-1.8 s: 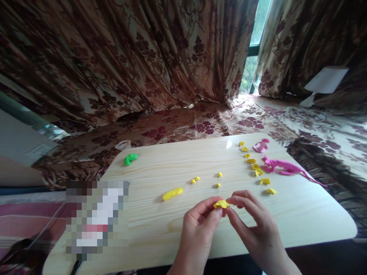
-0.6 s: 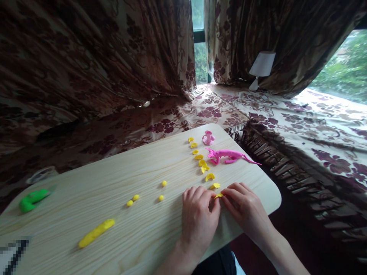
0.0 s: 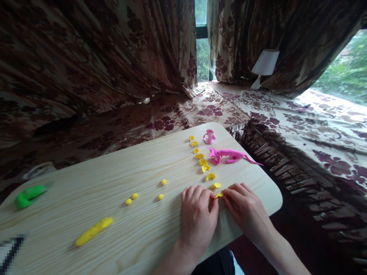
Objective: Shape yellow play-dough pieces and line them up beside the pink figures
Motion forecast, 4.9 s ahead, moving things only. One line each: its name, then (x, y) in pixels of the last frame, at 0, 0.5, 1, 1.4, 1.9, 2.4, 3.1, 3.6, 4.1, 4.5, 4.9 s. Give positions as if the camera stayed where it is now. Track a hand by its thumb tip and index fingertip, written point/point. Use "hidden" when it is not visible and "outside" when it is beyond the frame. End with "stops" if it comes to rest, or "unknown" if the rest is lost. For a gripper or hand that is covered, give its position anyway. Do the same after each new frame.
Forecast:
yellow play-dough petal: (218, 196) (218, 196) (218, 197) (218, 195) (218, 191) (219, 194) (221, 199) (217, 205) (215, 210) (215, 209) (213, 204)
left hand: (214, 198)/(216, 201) (214, 199)/(218, 198) (214, 199)/(216, 199) (213, 201)/(216, 198) (213, 209)/(220, 195) (216, 212)/(223, 201) (220, 220)/(224, 206) (216, 226)/(222, 212) (212, 233)/(220, 216) (206, 233)/(215, 226) (200, 210)/(206, 208)
right hand: (225, 196)/(222, 198) (225, 200)/(221, 196) (225, 198)/(222, 199) (226, 197)/(222, 196) (229, 210)/(218, 196) (231, 214)/(221, 200) (235, 207)/(227, 196) (227, 203)/(219, 194) (224, 211)/(215, 205) (227, 213)/(215, 206) (223, 207)/(218, 199)

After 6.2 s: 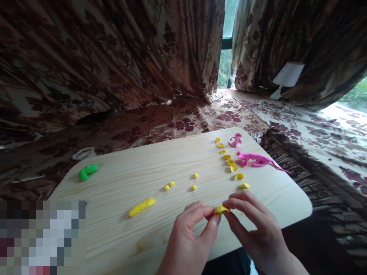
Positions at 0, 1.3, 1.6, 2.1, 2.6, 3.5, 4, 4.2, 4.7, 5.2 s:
yellow play-dough petal: (221, 209) (220, 223) (215, 224) (213, 214) (232, 206) (248, 192) (249, 192) (249, 192) (249, 193) (249, 197)
left hand: (219, 215)/(225, 217) (213, 222)/(224, 217) (217, 219)/(224, 224) (216, 212)/(223, 230) (236, 208)/(242, 222) (247, 194)/(251, 195) (247, 193)/(251, 194) (247, 193)/(251, 194) (246, 195)/(252, 195) (249, 201)/(254, 196)
right hand: (231, 215)/(225, 206) (228, 235)/(213, 218) (228, 235)/(211, 219) (229, 234)/(214, 213) (243, 214)/(239, 208) (259, 194)/(252, 190) (263, 203)/(253, 194) (258, 206)/(249, 197) (263, 209)/(252, 198) (268, 211)/(257, 201)

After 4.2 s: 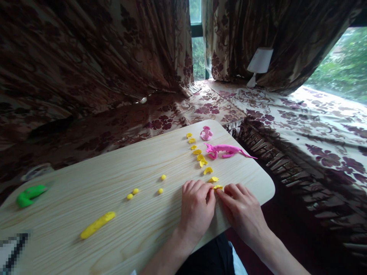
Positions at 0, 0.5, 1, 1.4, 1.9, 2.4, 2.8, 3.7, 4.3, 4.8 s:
small yellow play-dough piece: (156, 195) (156, 195) (156, 195) (156, 195) (138, 222) hidden hidden (90, 273) (106, 256) (103, 260)
left hand: (211, 190)/(217, 190) (211, 192)/(217, 191) (212, 199)/(217, 192) (101, 223)/(105, 215) (93, 260)/(105, 245) outside outside outside (99, 268)/(111, 260) (102, 266)/(108, 270)
right hand: (223, 201)/(216, 193) (227, 204)/(218, 194) (231, 205)/(221, 196) (204, 232)/(194, 220) (142, 221)/(137, 224) (132, 249)/(142, 247) (133, 250)/(152, 241) outside (100, 262)/(108, 267) (98, 262)/(95, 269)

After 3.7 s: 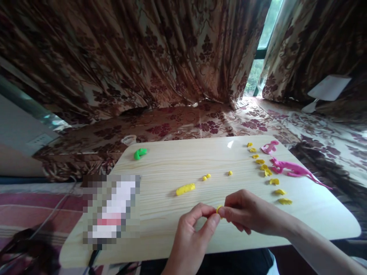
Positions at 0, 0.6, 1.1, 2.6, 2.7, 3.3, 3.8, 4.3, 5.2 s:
small yellow play-dough piece: (219, 209) (220, 205) (217, 206) hidden hidden (219, 198) stops
yellow play-dough log: (185, 189) (185, 189) (185, 189) (198, 209) (200, 209) (187, 183) (179, 203) stops
tiny yellow play-dough ball: hidden hidden hidden hidden hidden (229, 184) (214, 196) hidden hidden
left hand: (219, 215)/(223, 217) (220, 210)/(222, 209) (218, 210)/(220, 215) (209, 204)/(214, 197) (210, 205)/(214, 197) (190, 188)/(194, 179) (210, 198)/(219, 198) (205, 198)/(213, 198) (187, 188)/(208, 181)
right hand: (221, 211)/(232, 225) (221, 206)/(222, 212) (220, 206)/(216, 209) (215, 207)/(204, 207) (216, 206)/(208, 207) (232, 184)/(227, 181) (216, 199)/(214, 202) (216, 206)/(205, 199) (207, 222)/(195, 201)

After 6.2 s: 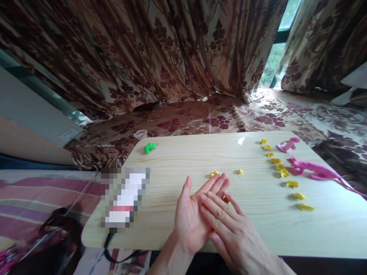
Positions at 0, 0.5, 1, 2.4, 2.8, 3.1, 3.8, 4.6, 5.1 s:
small yellow play-dough piece: (226, 199) (231, 199) (236, 198) (228, 196) (229, 197) (227, 198) (217, 195) (224, 202) (222, 199)
tiny yellow play-dough ball: (225, 202) (252, 200) (271, 205) (221, 179) (221, 179) (221, 179) hidden hidden hidden
left hand: (195, 180)/(219, 175) (229, 180)/(257, 183) (237, 200)/(243, 200) (226, 195)/(224, 195) (227, 197)/(227, 197) (228, 201)/(229, 197) (215, 192)/(218, 191) (222, 195)/(230, 190) (219, 194)/(223, 193)
right hand: (218, 226)/(204, 203) (250, 205)/(240, 194) (268, 208)/(260, 200) (233, 198)/(231, 205) (233, 200)/(233, 211) (230, 202)/(232, 215) (222, 201)/(219, 200) (231, 205)/(219, 197) (231, 210)/(219, 201)

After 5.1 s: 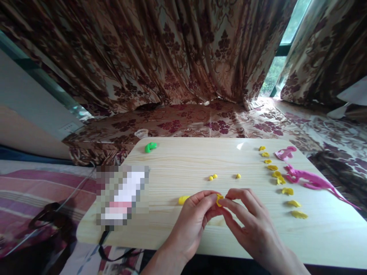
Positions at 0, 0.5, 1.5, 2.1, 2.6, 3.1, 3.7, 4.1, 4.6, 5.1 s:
small yellow play-dough piece: (220, 200) (220, 200) (222, 205) (224, 201) (223, 203) (223, 202) (223, 205) (223, 205) (221, 209) (220, 212)
left hand: (218, 195)/(222, 195) (219, 194)/(223, 197) (222, 197)/(228, 201) (225, 211)/(227, 198) (223, 211)/(231, 198) (225, 207)/(227, 198) (226, 211)/(230, 197) (225, 207)/(233, 202) (225, 212)/(228, 214) (220, 215)/(225, 219)
right hand: (228, 211)/(217, 202) (229, 212)/(217, 202) (230, 215)/(220, 206) (229, 208)/(226, 204) (231, 210)/(222, 200) (233, 212)/(225, 204) (234, 211)/(222, 205) (235, 213)/(222, 203) (234, 215)/(224, 217) (228, 215)/(225, 220)

